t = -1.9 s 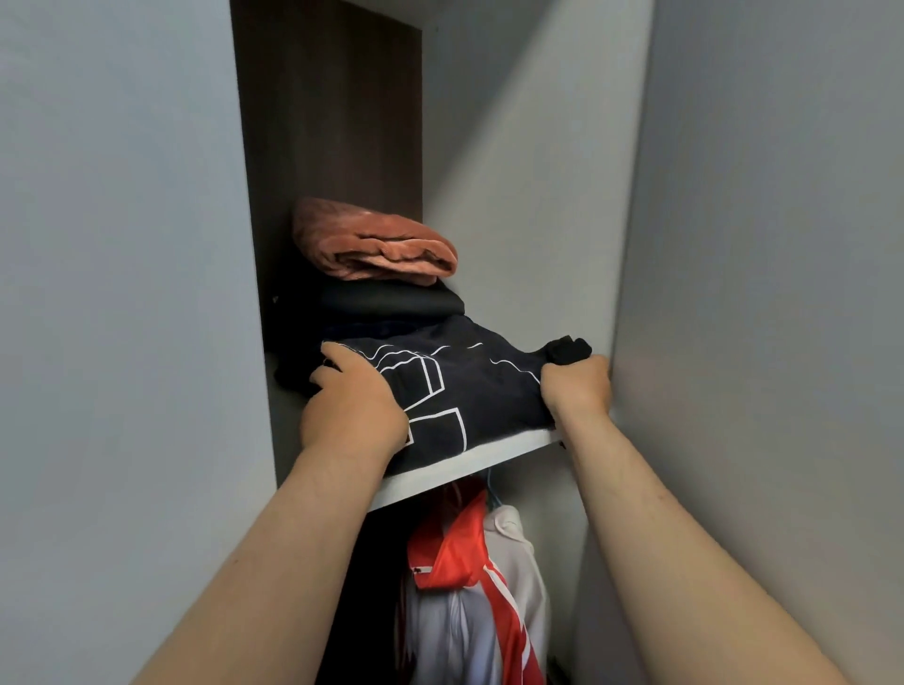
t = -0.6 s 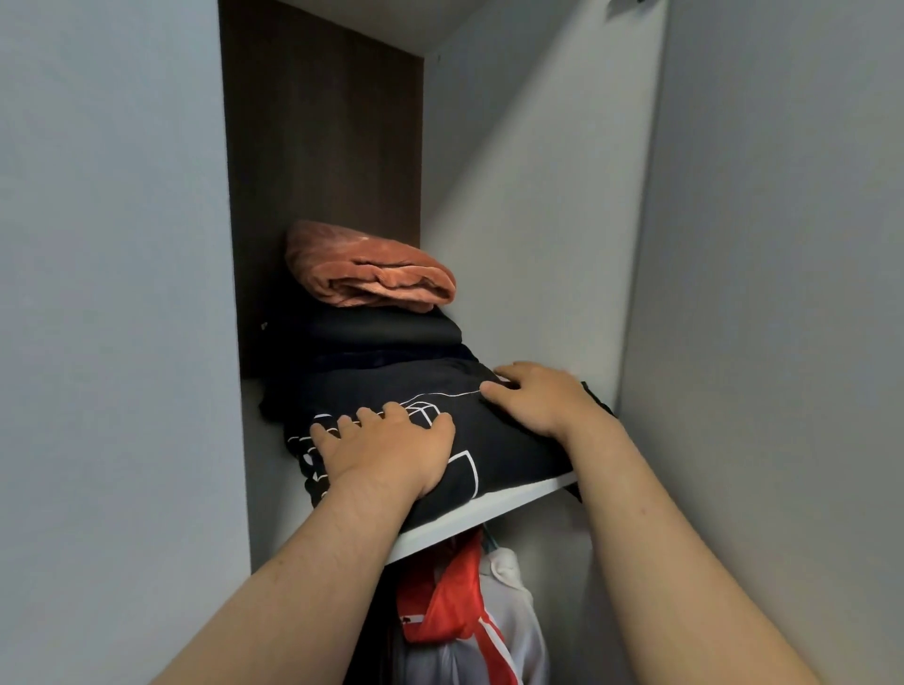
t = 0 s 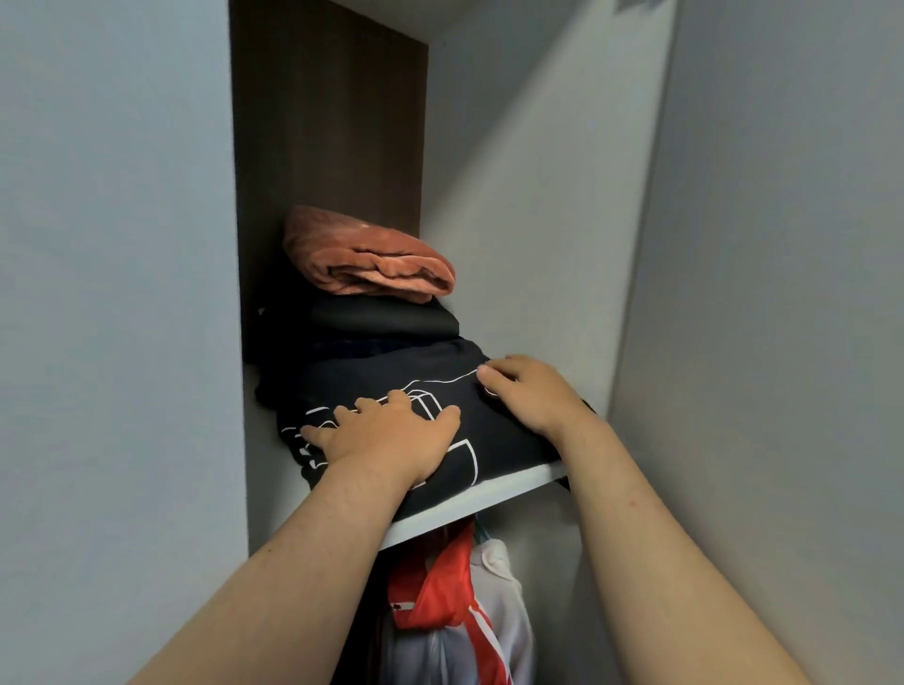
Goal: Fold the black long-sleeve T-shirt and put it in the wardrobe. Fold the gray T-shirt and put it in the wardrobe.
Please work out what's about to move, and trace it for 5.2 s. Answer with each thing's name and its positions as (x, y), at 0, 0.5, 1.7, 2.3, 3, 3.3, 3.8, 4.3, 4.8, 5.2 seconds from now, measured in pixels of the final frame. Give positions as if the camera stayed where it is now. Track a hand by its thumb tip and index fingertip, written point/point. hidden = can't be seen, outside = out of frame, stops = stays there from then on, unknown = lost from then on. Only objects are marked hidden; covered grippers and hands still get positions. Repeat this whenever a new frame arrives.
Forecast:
black long-sleeve T-shirt with white line print: (441, 407) (429, 414) (435, 449) stops
left hand: (451, 405)/(391, 394) (453, 411)/(378, 396) outside outside unknown
right hand: (476, 364)/(470, 376) (430, 386)/(441, 373) outside unknown

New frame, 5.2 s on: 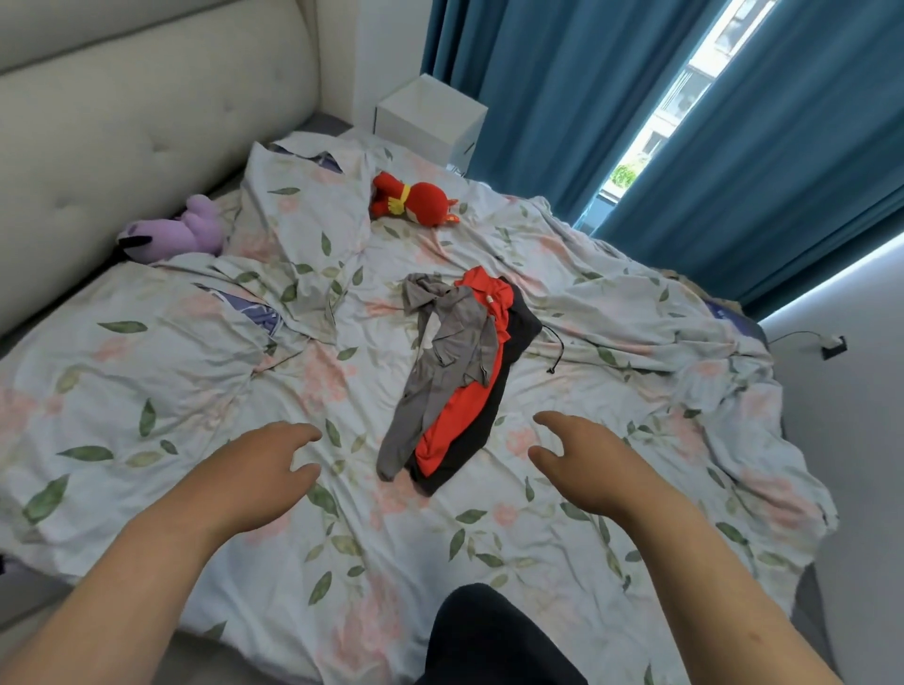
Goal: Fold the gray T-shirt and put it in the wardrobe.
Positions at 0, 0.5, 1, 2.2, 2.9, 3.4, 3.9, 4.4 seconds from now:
gray printed T-shirt: (442, 360) (442, 360) (448, 356) (492, 400) (540, 405) (566, 382) (501, 487) (486, 495)
left hand: (317, 456)/(321, 422) (382, 382)/(378, 364) (436, 402)/(418, 385) (487, 462)/(494, 469) (483, 388)/(463, 375) (558, 395)/(543, 371) (508, 423)/(524, 417) (506, 502)/(499, 506)
right hand: (532, 442)/(533, 408) (502, 375)/(498, 367) (478, 349)/(492, 335) (518, 375)/(517, 388) (570, 340)/(558, 338) (638, 308)/(608, 299) (566, 444)/(544, 420) (526, 421)/(548, 453)

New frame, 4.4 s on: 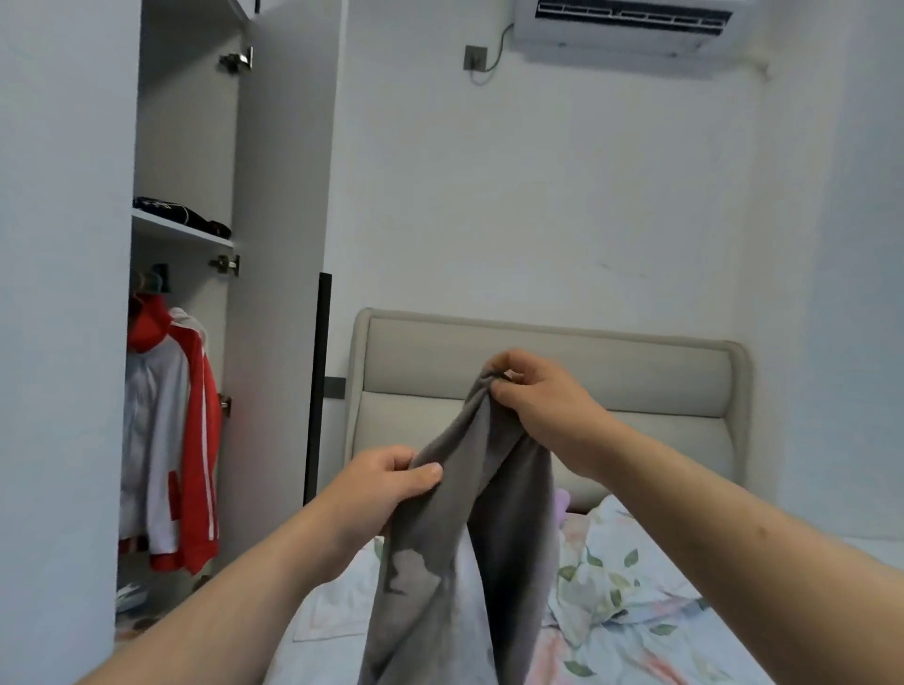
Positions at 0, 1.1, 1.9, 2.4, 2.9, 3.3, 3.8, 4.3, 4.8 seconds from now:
gray printed T-shirt: (463, 558) (493, 518) (536, 537) (509, 540) (477, 536) (473, 546) (496, 559) (421, 599) (385, 579)
left hand: (444, 461)/(444, 492) (450, 432)/(455, 437) (467, 459)/(469, 463) (423, 329)/(446, 333) (427, 315)/(446, 306) (457, 315)/(465, 302) (452, 592)/(452, 565) (424, 416)/(421, 447) (423, 441)/(399, 463)
right hand: (493, 386)/(478, 388) (544, 329)/(539, 340) (574, 307)/(565, 316) (574, 447)/(563, 458) (516, 409)/(521, 372) (486, 408)/(491, 398) (544, 383)/(537, 341) (523, 465)/(532, 479) (471, 457)/(466, 484)

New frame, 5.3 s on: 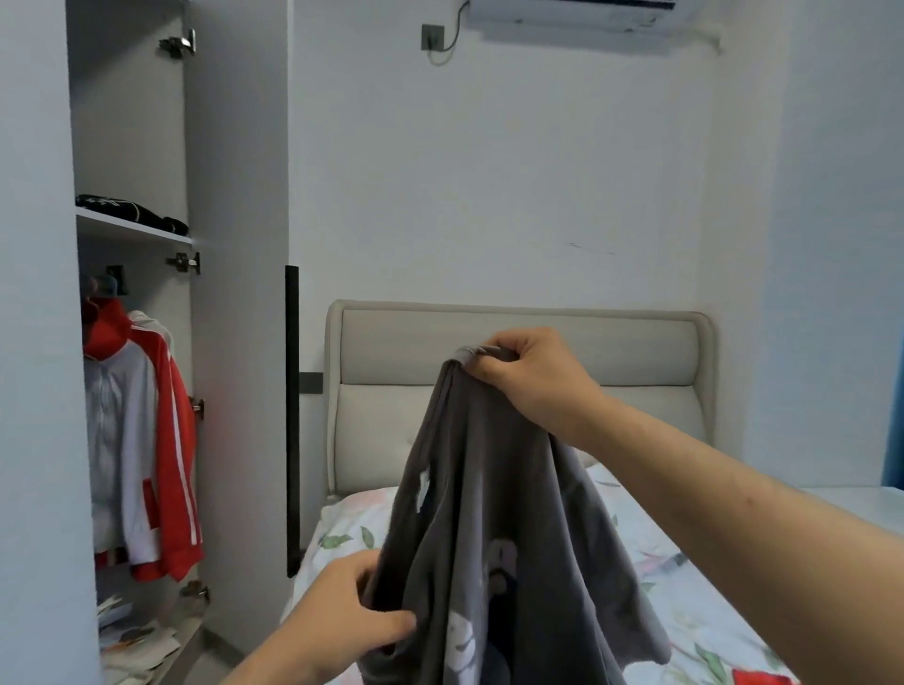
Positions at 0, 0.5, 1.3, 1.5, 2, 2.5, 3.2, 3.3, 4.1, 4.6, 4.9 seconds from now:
gray printed T-shirt: (501, 551) (460, 561) (435, 470) (461, 455) (467, 596) outside outside outside outside outside outside
left hand: (415, 627)/(418, 590) (289, 465)/(305, 485) (185, 134)/(175, 183) (208, 107)/(192, 157) (341, 425)/(332, 446) (361, 582)/(358, 604) (370, 586)/(358, 585) (393, 601)/(385, 586) (524, 617)/(520, 619) (597, 640)/(593, 649) (590, 630)/(594, 622)
right hand: (456, 352)/(473, 379) (533, 325)/(585, 359) (640, 220)/(670, 270) (698, 177)/(724, 230) (585, 442)/(604, 462) (532, 578)/(549, 603) (510, 592)/(524, 603) (525, 592)/(532, 587) (602, 658)/outside (632, 659)/(629, 644) (631, 655)/(629, 636)

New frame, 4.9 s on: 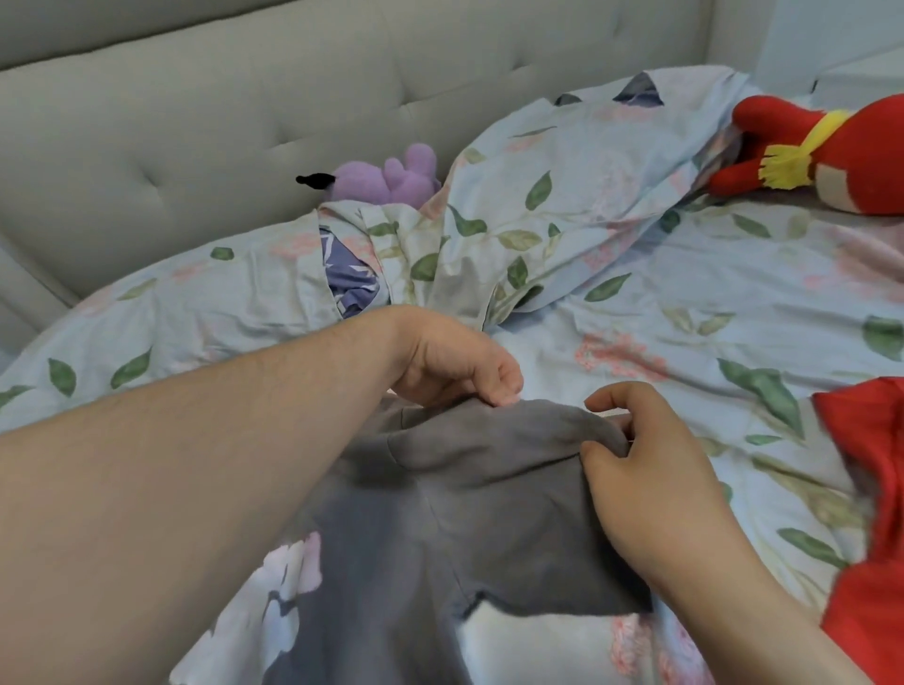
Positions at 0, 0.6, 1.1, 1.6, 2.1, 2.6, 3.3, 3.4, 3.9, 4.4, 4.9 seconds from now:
gray printed T-shirt: (339, 586) (339, 586) (274, 568) (234, 664) (234, 664) (234, 664) (236, 639) (240, 630) (187, 639) (201, 632) (168, 639)
left hand: (498, 411)/(502, 399) (521, 384)/(544, 353) (463, 451)/(463, 420) (507, 623)/(453, 469) outside/(267, 573) outside outside outside outside outside outside
right hand: (588, 442)/(581, 408) (608, 460)/(561, 404) (616, 469)/(591, 429) (502, 492)/(511, 421) (501, 502)/(527, 432) (229, 606)/(253, 561) outside outside outside outside outside

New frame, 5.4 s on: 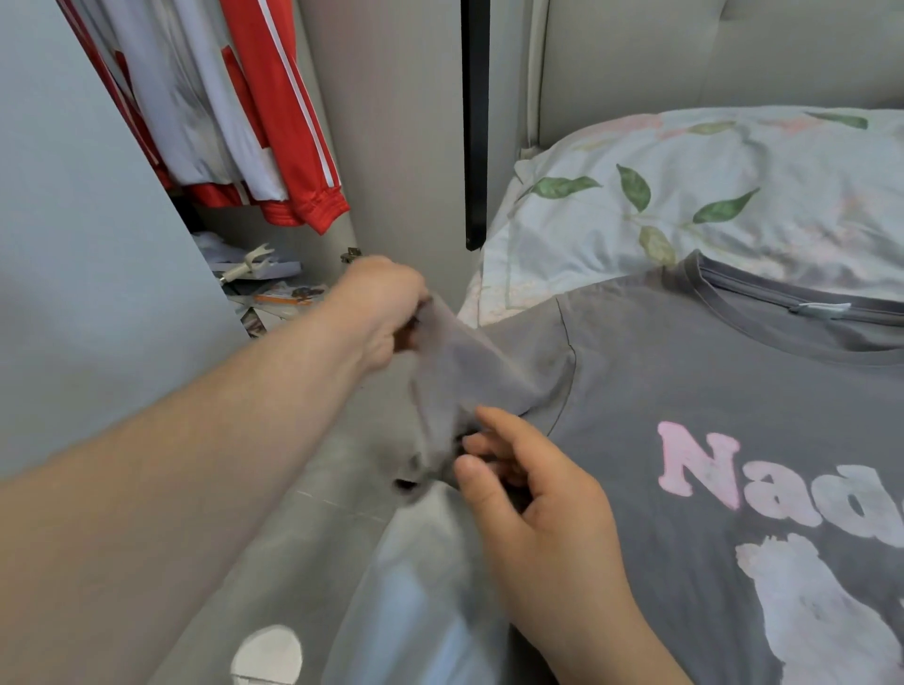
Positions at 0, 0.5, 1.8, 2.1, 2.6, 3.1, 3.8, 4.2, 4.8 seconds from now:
gray printed T-shirt: (749, 523) (752, 524) (781, 529) (808, 537) (811, 528) (869, 567) (848, 559) (872, 552) (799, 543)
left hand: (420, 305)/(426, 288) (441, 362)/(454, 413) (418, 312)/(439, 314) (429, 295)/(449, 289) (424, 306)/(441, 306) (635, 269)/(637, 268) (569, 294)/(561, 305) (529, 340)/(528, 356) (534, 307)/(533, 312)
right hand: (465, 468)/(453, 423) (459, 480)/(447, 449) (525, 458)/(543, 384) (545, 400)/(555, 364) (520, 357)/(547, 310) (702, 324)/(627, 337) (714, 419)/(688, 340) (584, 448)/(641, 459) (503, 506)/(539, 529)

